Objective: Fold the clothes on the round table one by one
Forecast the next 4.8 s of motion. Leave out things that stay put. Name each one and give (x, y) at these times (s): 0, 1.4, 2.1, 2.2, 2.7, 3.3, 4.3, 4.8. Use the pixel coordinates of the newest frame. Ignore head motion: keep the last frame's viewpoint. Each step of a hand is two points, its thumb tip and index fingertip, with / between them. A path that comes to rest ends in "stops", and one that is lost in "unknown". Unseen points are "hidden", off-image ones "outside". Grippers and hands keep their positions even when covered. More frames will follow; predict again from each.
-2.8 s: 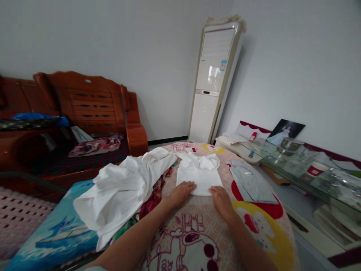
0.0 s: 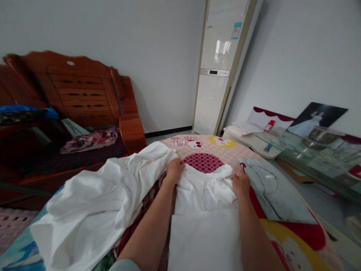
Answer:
left hand: (183, 165)/(182, 165) (183, 160)/(187, 153) (173, 171)/(178, 166) (173, 170)/(177, 166) (188, 164)/(194, 162) (202, 172)/(210, 172) (181, 163)/(183, 154) (177, 161)/(183, 154)
right hand: (235, 173)/(233, 168) (212, 173)/(206, 171) (200, 188)/(196, 187) (201, 187)/(197, 186) (197, 184)/(200, 168) (203, 185)/(206, 182) (210, 178)/(210, 165) (219, 179)/(219, 173)

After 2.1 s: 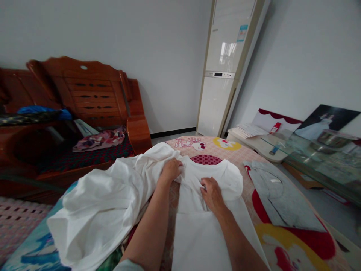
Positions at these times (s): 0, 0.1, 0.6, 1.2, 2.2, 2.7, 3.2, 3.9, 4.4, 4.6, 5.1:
left hand: (178, 171)/(182, 166) (178, 171)/(181, 167) (192, 165)/(198, 163) (206, 173)/(214, 174) (185, 164)/(187, 155) (181, 162)/(187, 155) (184, 161)/(190, 159) (187, 163)/(187, 155) (187, 164)/(187, 156) (188, 164)/(189, 156) (183, 163)/(186, 159)
right hand: (204, 189)/(200, 188) (205, 189)/(200, 187) (201, 185)/(204, 169) (207, 187)/(210, 183) (214, 179)/(214, 166) (223, 181)/(222, 174) (220, 182)/(217, 177) (220, 183)/(215, 175) (222, 183)/(218, 178) stops

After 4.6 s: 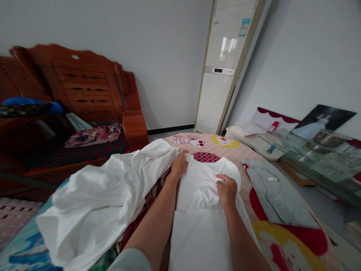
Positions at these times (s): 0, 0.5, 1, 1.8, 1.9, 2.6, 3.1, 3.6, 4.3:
white T-shirt: (205, 212) (205, 212) (206, 212) (214, 215) (215, 215) (213, 215) (211, 216) (215, 216) (218, 217)
left hand: (186, 162)/(187, 153) (180, 161)/(184, 156) (201, 173)/(203, 163) (219, 197)/(217, 187) (214, 194)/(216, 187) (206, 183)/(208, 178) (207, 183)/(208, 179) (207, 183)/(210, 179) (221, 200)/(225, 187)
right hand: (220, 182)/(216, 175) (222, 181)/(218, 173) (221, 182)/(218, 174) (235, 180)/(231, 176) (235, 180)/(232, 176) (227, 186)/(222, 183) (223, 188)/(220, 189) (249, 181)/(248, 179) (252, 183)/(252, 182)

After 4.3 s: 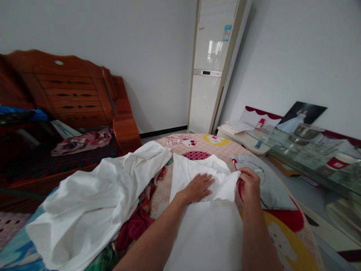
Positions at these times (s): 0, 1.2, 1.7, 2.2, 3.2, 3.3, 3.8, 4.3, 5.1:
white T-shirt: (209, 209) (207, 209) (206, 208) (204, 207) (203, 208) stops
left hand: (212, 194)/(215, 182) (213, 184)/(217, 177) (205, 174)/(208, 171) (204, 171)/(200, 170) (189, 167)/(194, 160) (191, 168)/(190, 160) (189, 171)/(190, 163) (186, 167)/(188, 161) (190, 171)/(193, 171)
right hand: (237, 175)/(237, 174) (232, 169)/(231, 167) (225, 175)/(224, 176) (220, 171)/(218, 168) (207, 187)/(204, 186) (210, 183)/(207, 182) (206, 190)/(205, 192) (197, 186)/(198, 193) (219, 163)/(216, 166)

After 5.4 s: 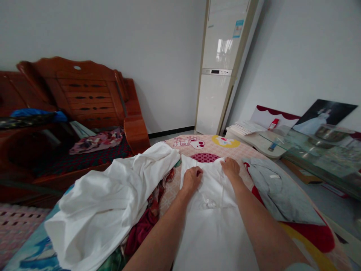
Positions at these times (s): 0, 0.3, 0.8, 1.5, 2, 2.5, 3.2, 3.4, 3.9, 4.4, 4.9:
white T-shirt: (210, 212) (212, 212) (212, 211) (210, 213) (215, 214) (215, 216) (217, 218) (216, 217) (218, 218) (215, 201) (211, 189)
left hand: (199, 175)/(203, 174) (205, 177)/(204, 175) (206, 178)/(207, 173) (205, 177)/(206, 172) (207, 178)/(206, 172) (219, 206)/(221, 190) (208, 204)/(208, 203) (204, 217)/(201, 208) (201, 221)/(202, 216) (199, 170)/(203, 168) (195, 158)/(198, 157)
right hand: (223, 162)/(225, 163) (229, 159)/(229, 160) (227, 159)/(224, 158) (218, 163)/(215, 164) (226, 171)/(218, 169) (226, 186)/(219, 180) (231, 211)/(227, 207) (231, 216)/(228, 207) (236, 220)/(235, 216) (235, 173)/(230, 172) (225, 160)/(222, 160)

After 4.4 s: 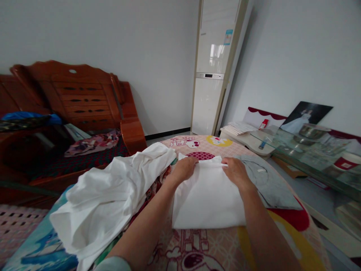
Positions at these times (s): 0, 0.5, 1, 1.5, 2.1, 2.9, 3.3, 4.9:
white T-shirt: (208, 193) (205, 184) stops
left hand: (193, 166)/(197, 164) (190, 156)/(193, 155) (204, 183)/(206, 173) (204, 184)/(206, 173) (205, 183)/(206, 173) (198, 178)/(199, 169) (193, 174)/(193, 164) (183, 159)/(184, 156)
right hand: (225, 168)/(221, 167) (217, 157)/(215, 157) (210, 183)/(209, 174) (222, 175)/(220, 172) (222, 162)/(222, 163) (212, 178)/(213, 168) (213, 177)/(216, 168) (220, 157)/(220, 156)

